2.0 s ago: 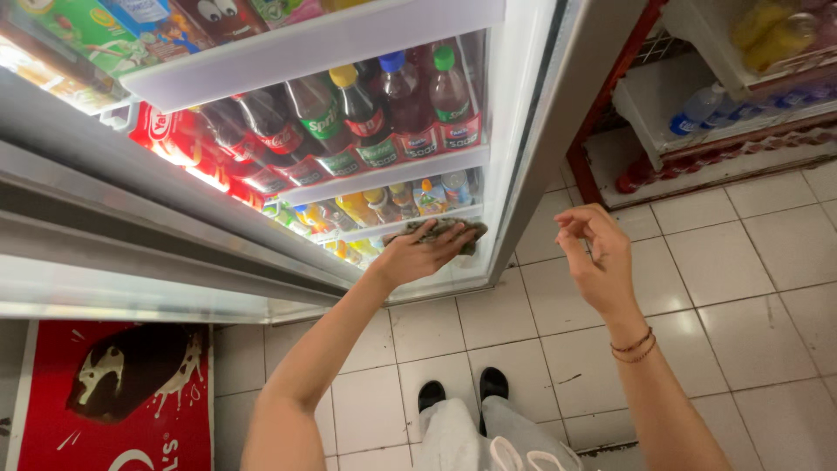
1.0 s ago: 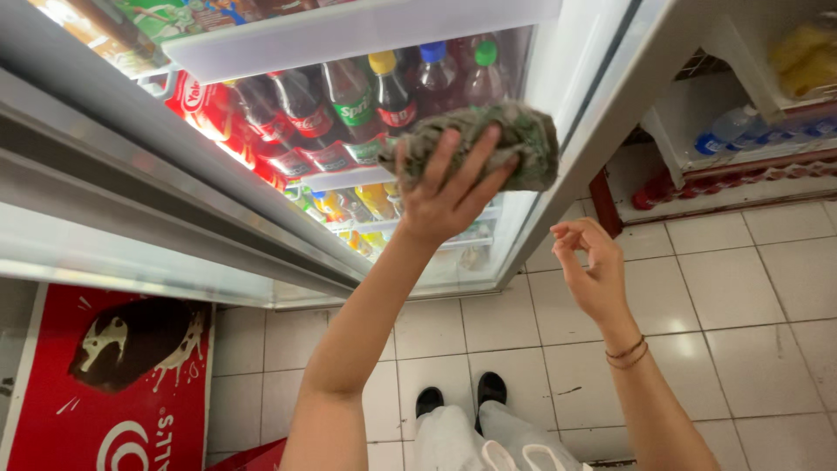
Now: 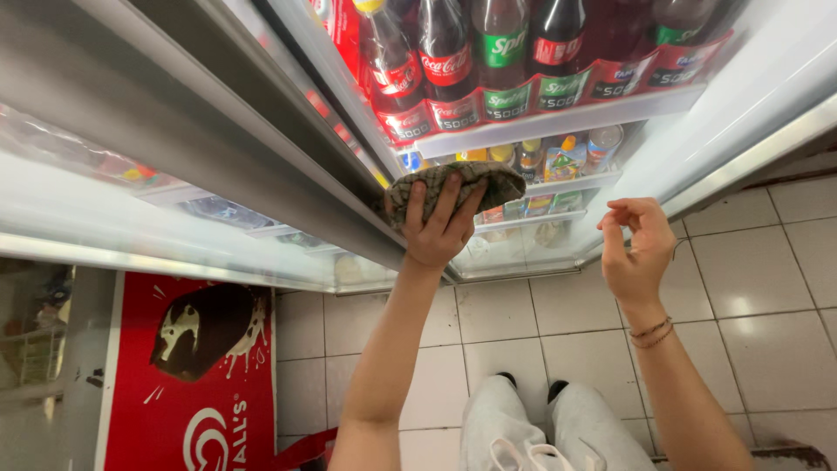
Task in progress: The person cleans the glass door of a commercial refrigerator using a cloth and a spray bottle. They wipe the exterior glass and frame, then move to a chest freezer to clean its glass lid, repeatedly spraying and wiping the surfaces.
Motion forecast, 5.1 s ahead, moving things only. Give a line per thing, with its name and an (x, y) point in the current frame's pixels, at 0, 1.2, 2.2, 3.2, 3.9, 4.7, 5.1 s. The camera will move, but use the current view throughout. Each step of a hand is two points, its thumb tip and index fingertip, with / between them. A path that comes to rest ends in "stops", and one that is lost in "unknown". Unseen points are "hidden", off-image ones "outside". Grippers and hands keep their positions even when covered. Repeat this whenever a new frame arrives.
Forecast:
green checkered cloth: (454, 188) (511, 191) (551, 238) (683, 187) (536, 206) (488, 258) (494, 270)
left hand: (462, 200)/(484, 182) (547, 203)/(555, 195) (547, 244)/(567, 243) (669, 205)/(699, 193) (538, 233)/(550, 225) (495, 263)/(501, 257) (499, 276)/(510, 269)
right hand: (612, 215)/(611, 208) (582, 221)/(613, 199) (619, 244)/(649, 224) (672, 257)/(663, 243) (595, 275)/(594, 270) (547, 283)/(545, 280) (548, 290)/(545, 285)

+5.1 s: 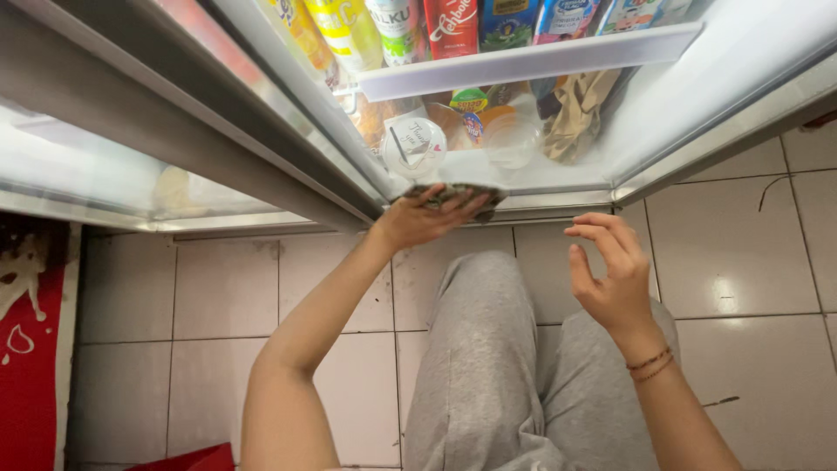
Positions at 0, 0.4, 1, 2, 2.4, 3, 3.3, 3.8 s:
green checkered cloth: (449, 200) (545, 115) outside (686, 173) (560, 214) hidden hidden hidden
left hand: (460, 214)/(484, 198) (551, 147)/(573, 122) (663, 76)/(723, 38) (685, 198)/(722, 172) (554, 248)/(551, 245) unknown
right hand: (576, 245)/(572, 232) (581, 238)/(577, 225) (642, 262)/(638, 249) (683, 273)/(680, 261) (731, 292)/(727, 282) unknown

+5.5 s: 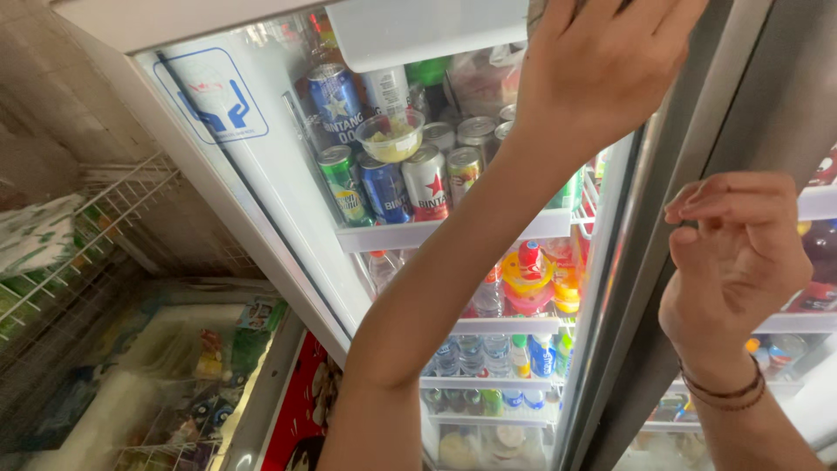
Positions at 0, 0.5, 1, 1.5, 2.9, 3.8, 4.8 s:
green checkered cloth: hidden (194, 31) (168, 82) (277, 183) (371, 115) (556, 170) (515, 343)
right hand: (678, 218)/(687, 218) (517, 158)/(540, 111) (417, 198)/(438, 162) (385, 251)/(385, 222) (530, 273)/(539, 246) (680, 281)/(680, 264) (625, 328)/(629, 315)

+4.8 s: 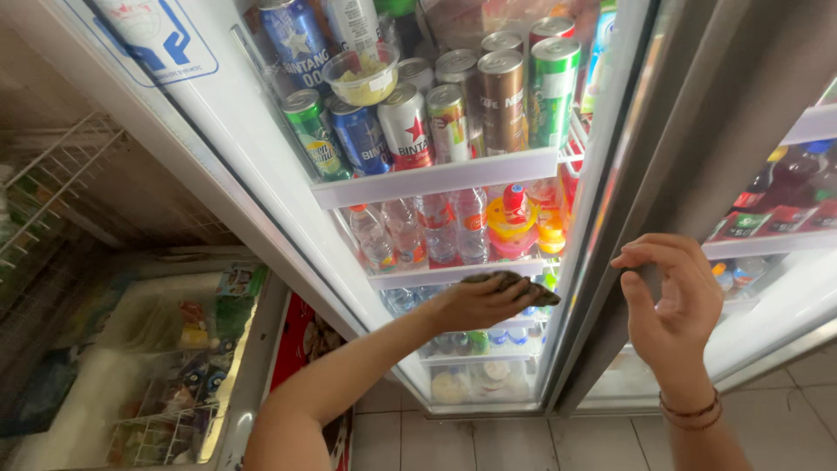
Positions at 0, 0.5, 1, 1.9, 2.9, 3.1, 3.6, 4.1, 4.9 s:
green checkered cloth: (510, 288) (433, 272) (276, 171) (447, 269) (517, 316) (543, 222) (559, 244) (494, 340) (405, 311)
left hand: (518, 290)/(551, 283) (437, 279)/(452, 265) (298, 224)/(299, 194) (450, 284)/(466, 264) (521, 327)/(544, 314) (562, 256)/(574, 239) (562, 270)/(580, 252) (497, 348)/(520, 338) (416, 326)/(417, 314)
right hand: (626, 264)/(630, 252) (511, 280)/(510, 262) (435, 287)/(431, 270) (499, 287)/(500, 269) (647, 323)/(649, 302) (661, 335)/(658, 316) (620, 339)/(616, 326) (579, 342)/(574, 329) (473, 358)/(469, 347)

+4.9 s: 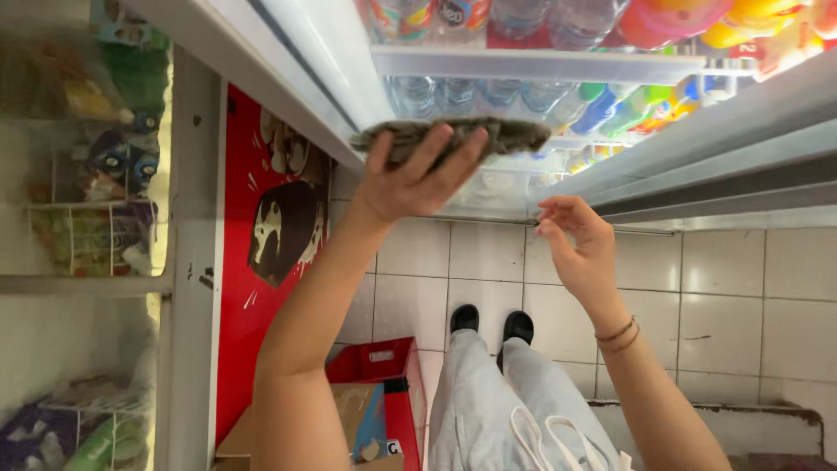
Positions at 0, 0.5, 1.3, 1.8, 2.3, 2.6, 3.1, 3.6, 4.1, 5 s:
green checkered cloth: (451, 137) (379, 168) (465, 196) (494, 169) (556, 149) (521, 214) (583, 192) (536, 201) (476, 215) (404, 180)
left hand: (465, 165)/(474, 147) (397, 178)/(396, 167) (475, 197)/(483, 195) (490, 183)/(501, 180) (550, 168)/(571, 165) (525, 220)/(545, 219) (581, 205)/(598, 199) (531, 211)/(546, 209) (482, 221)/(499, 216) (420, 197)/(426, 191)
right hand: (546, 223)/(542, 208) (488, 227)/(483, 215) (513, 209)/(526, 185) (529, 225)/(528, 210) (595, 236)/(618, 225) (607, 234)/(619, 220) (604, 243)/(617, 233) (555, 238)/(559, 233) (519, 237)/(522, 230) (459, 235)/(458, 230)

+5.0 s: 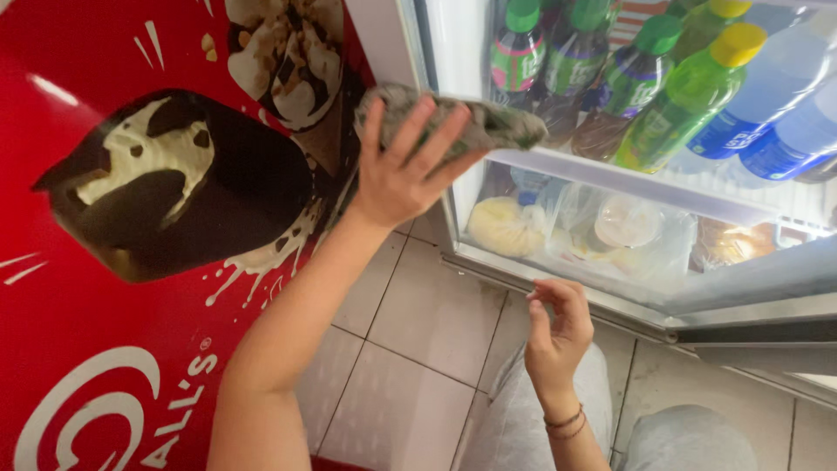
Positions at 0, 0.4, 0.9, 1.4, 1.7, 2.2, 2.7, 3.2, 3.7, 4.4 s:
green checkered cloth: (445, 123) (490, 253) (584, 221) (583, 284) (739, 251) (688, 300) (647, 309) (478, 268) (433, 263) (409, 322)
left hand: (469, 178)/(488, 160) (489, 265)/(507, 255) (581, 259)/(603, 244) (576, 297)/(610, 292) (727, 287)/(773, 275) (687, 315)/(724, 306) (652, 328)/(690, 324) (479, 293)/(486, 285) (449, 265)/(454, 253) (398, 347)/(384, 325)
right hand: (535, 298)/(537, 282) (521, 325)/(519, 312) (583, 350)/(582, 335) (641, 395)/(642, 379) (671, 409)/(672, 392) (692, 435)/(695, 419) (695, 411)/(695, 395) (609, 378)/(607, 367) (524, 377)/(517, 367) (430, 373)/(439, 283)

